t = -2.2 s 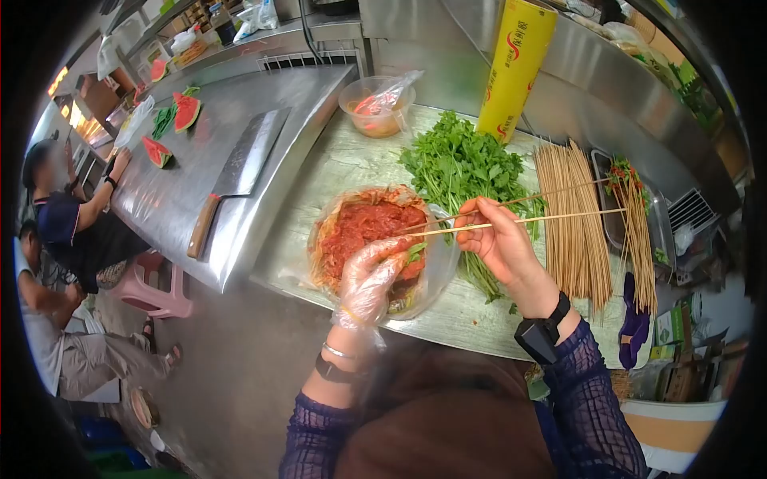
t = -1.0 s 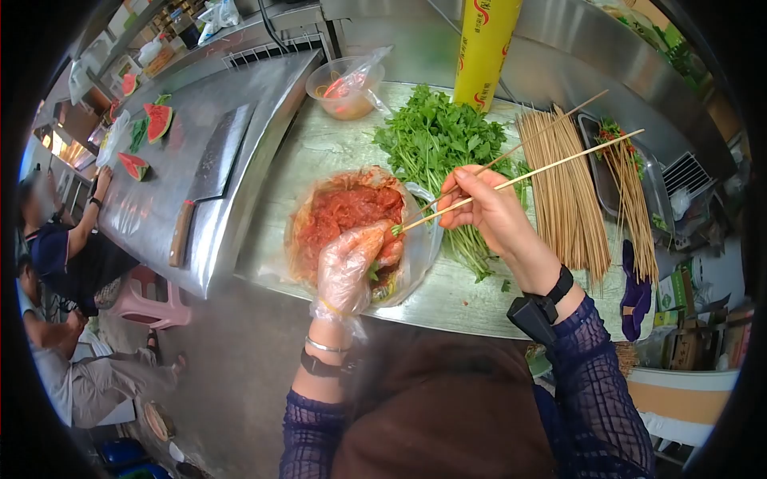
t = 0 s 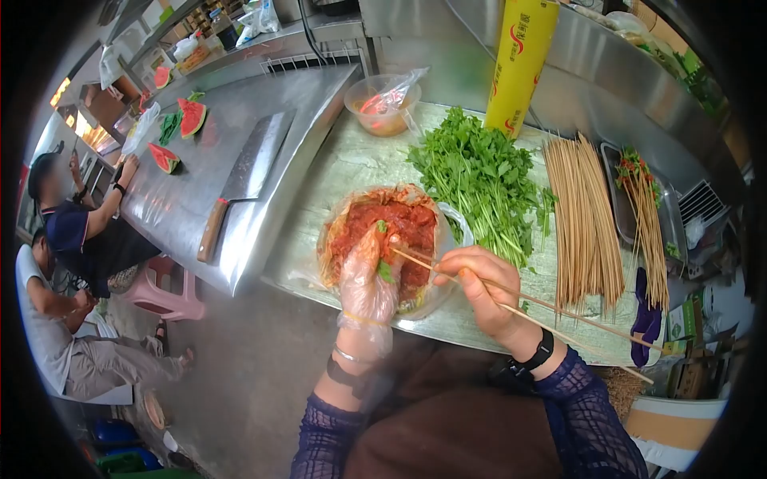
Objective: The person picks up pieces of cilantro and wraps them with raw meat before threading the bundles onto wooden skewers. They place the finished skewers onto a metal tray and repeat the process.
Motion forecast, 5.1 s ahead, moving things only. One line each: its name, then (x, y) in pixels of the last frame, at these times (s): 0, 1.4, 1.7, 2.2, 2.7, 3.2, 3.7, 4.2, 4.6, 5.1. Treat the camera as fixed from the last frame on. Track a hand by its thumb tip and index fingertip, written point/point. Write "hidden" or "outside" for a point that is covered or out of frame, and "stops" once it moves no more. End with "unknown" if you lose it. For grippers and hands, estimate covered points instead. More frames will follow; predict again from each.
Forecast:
pair of wooden skewers: (527, 309) (662, 227) (657, 224) hidden hidden hidden hidden hidden hidden hidden
meat and cilantro roll: (386, 249) (652, 166) (646, 166) hidden hidden hidden hidden hidden hidden hidden
cilantro sprig: hidden hidden hidden hidden hidden hidden hidden hidden (504, 198) (480, 198)
left hand: (390, 245)/(382, 227) (364, 246)/(353, 221) (367, 245)/(357, 223) (373, 247)/(367, 224) (374, 248)/(370, 227) (373, 249)/(371, 228) (375, 250)/(373, 228) (377, 250)/(376, 230) (379, 250)/(382, 234) (381, 253)/(385, 234)
right hand: (465, 271)/(447, 271) (672, 207)/(667, 199) (658, 206)/(649, 200) (490, 208)/(494, 207) (527, 184)/(518, 180) (543, 192)/(545, 183) (518, 211)/(521, 214) (496, 212)/(496, 217) (503, 195)/(496, 196) (469, 205)/(475, 208)

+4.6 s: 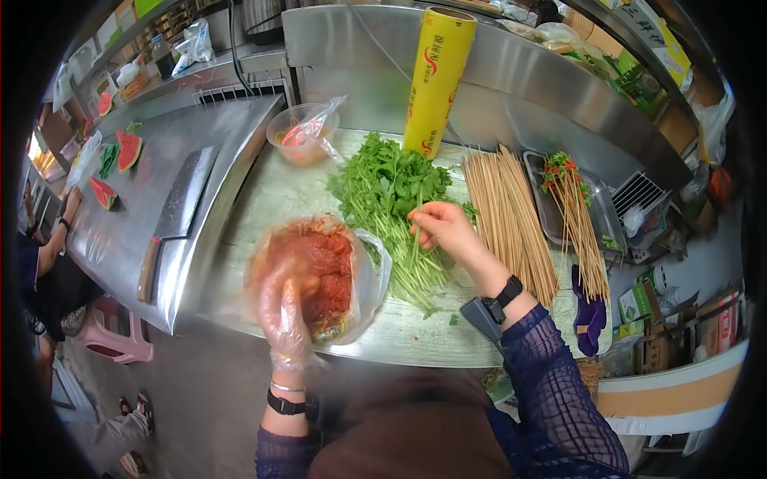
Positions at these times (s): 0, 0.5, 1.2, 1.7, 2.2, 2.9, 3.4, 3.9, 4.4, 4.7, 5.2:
cilantro sprig: (418, 218) (396, 220) (466, 227) (491, 232) (568, 335) (531, 294) (430, 289) (383, 299) (365, 299) (370, 302) (363, 300)
left hand: (294, 282)/(297, 266) (296, 284)/(299, 266) (296, 284)/(299, 268) (297, 284)/(299, 266) (295, 282)/(298, 263) (304, 285)/(307, 266) (303, 283)/(304, 267) (384, 318)/(380, 307) (346, 304)/(343, 298) (346, 310)/(345, 303) (338, 309)/(339, 305)
right hand: (416, 215)/(410, 217) (385, 228)/(392, 231) (450, 242)/(454, 245) (488, 244)/(480, 248) (557, 353)/(550, 352) (534, 312)/(521, 302) (440, 275)/(427, 274) (388, 300)/(380, 297) (378, 293)/(372, 279) (376, 313)/(359, 292) (365, 306)/(362, 288)

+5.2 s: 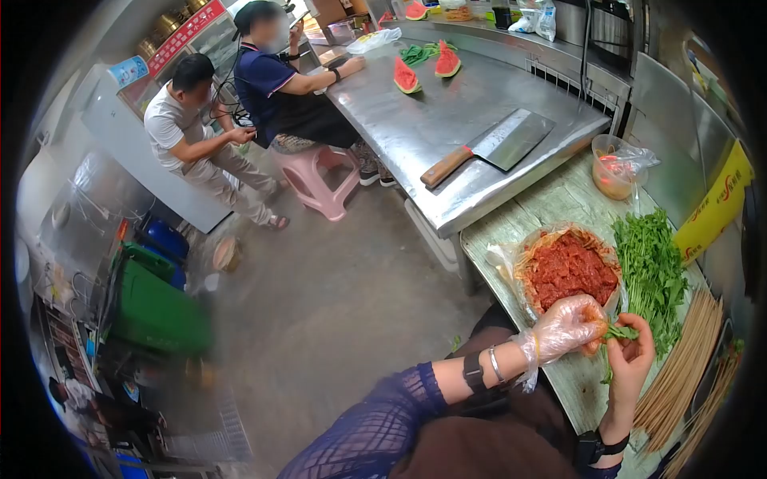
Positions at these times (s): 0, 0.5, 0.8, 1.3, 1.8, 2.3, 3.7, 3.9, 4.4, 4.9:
cilantro sprig: (617, 333) (593, 372) (590, 376) (589, 377) (588, 378) (589, 378) (604, 329) (607, 325) (612, 303) (615, 305)
slice of raw meat: hidden hidden (567, 275) (549, 268) (566, 266) (574, 252) (592, 324) (594, 324) (597, 296) (599, 297)
left hand: (603, 324)/(600, 322) (552, 293)/(558, 280) (568, 271)/(564, 262) (560, 262)/(557, 259) (569, 273)/(572, 265) (575, 274)/(581, 263) (590, 328)/(595, 318) (587, 325)/(593, 311) (598, 301)/(604, 293) (599, 303)/(604, 296)
right hand: (612, 338)/(623, 324) (595, 374)/(596, 369) (591, 376)/(592, 374) (590, 378)/(591, 376) (590, 378)/(590, 376) (589, 378)/(590, 376) (604, 335)/(611, 330) (606, 331)/(614, 322) (685, 372)/(691, 368) (686, 383)/(688, 381)

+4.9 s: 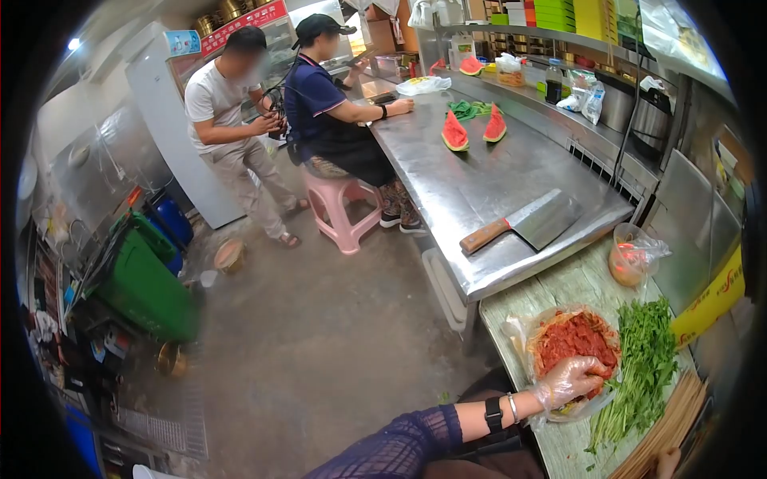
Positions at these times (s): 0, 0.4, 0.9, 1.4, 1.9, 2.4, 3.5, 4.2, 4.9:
cilantro sprig: (611, 383) (611, 383) (613, 357) (608, 354) (606, 357) (607, 373) (611, 376) (608, 356) (605, 346)
slice of raw meat: (598, 376) (598, 375) (600, 360) (597, 358) (594, 363) (594, 374) (600, 381) (598, 368) (599, 360)
pair of wooden skewers: hidden (688, 430) (657, 420) (655, 431) (632, 417) (669, 414) (677, 411) (650, 453) (612, 427)
left hand: (598, 381)/(602, 375) (599, 381)/(603, 374) (601, 360)/(604, 353) (597, 356)/(599, 348) (593, 359)/(597, 351) (596, 376)/(599, 363) (600, 378)/(604, 369) (596, 365)/(603, 358) (590, 353)/(596, 343)
right hand: (661, 453)/(663, 452) (675, 453)/(673, 451) (662, 423)/(658, 417) (647, 418)/(639, 410) (628, 407)/(621, 403) (665, 390)/(655, 386) (657, 384)/(644, 386) (643, 411)/(631, 406) (615, 403)/(607, 399)

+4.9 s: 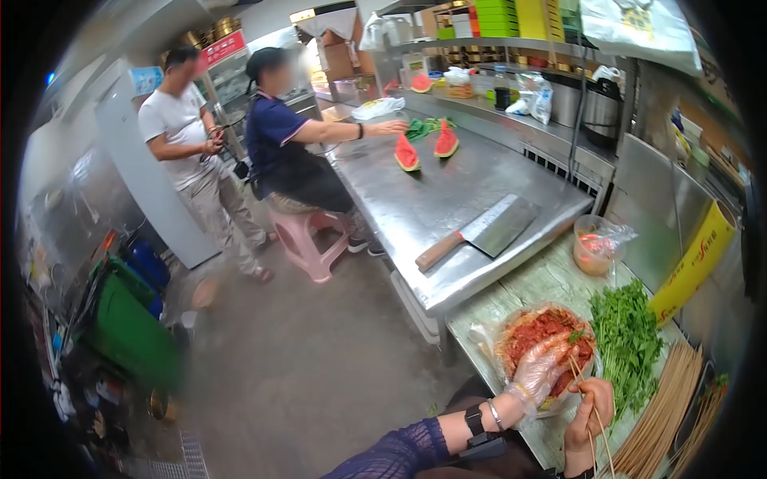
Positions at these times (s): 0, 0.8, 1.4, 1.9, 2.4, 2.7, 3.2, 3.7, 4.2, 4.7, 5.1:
cilantro sprig: (575, 338) (591, 338) (581, 332) (579, 333) (585, 334) stops
slice of raw meat: (572, 352) (583, 347) (565, 337) stops
pair of wooden skewers: (593, 416) (600, 405) (608, 400) (607, 399) (607, 391) (613, 389) (615, 389) (613, 394) stops
left hand: (560, 347)/(565, 336) (564, 349)/(567, 337) (558, 347)/(549, 317) (562, 348)/(553, 321) (561, 349)/(553, 321) (559, 350)/(550, 321) (560, 351)/(552, 322) stops
right hand: (590, 392)/(583, 389) (581, 376)/(578, 370) (623, 411)/(620, 407) (624, 415)/(620, 408) (626, 417)/(622, 410) (638, 421)/(632, 411) (638, 422)/(629, 414) (639, 422)/(630, 415) (639, 419)/(631, 413) (639, 422)/(630, 417) (640, 424)/(629, 421)

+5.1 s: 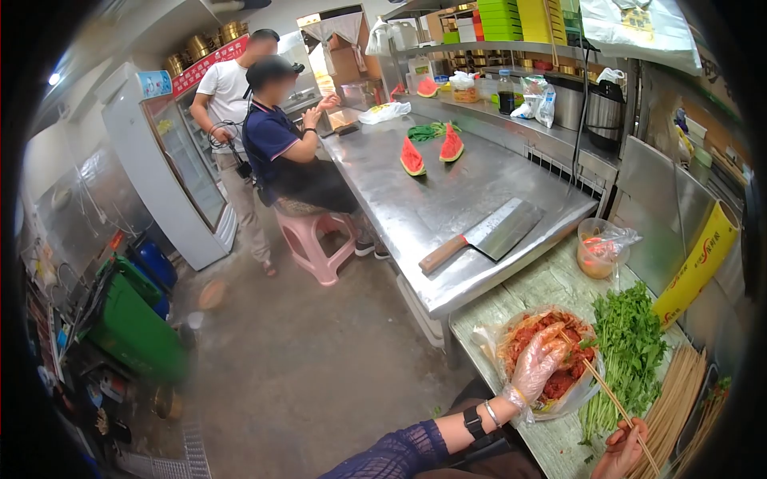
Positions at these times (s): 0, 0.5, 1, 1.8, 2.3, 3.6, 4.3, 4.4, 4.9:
cilantro sprig: hidden hidden hidden hidden hidden (613, 415) (594, 414) (594, 411) (584, 409)
left hand: (559, 352)/(558, 328) (561, 351)/(559, 328) (555, 346)/(554, 326) (565, 349)/(564, 329) (569, 353)/(565, 332) (577, 359)/(580, 348) (588, 409)/(589, 405) (587, 405)/(586, 402) (582, 403)/(580, 397)

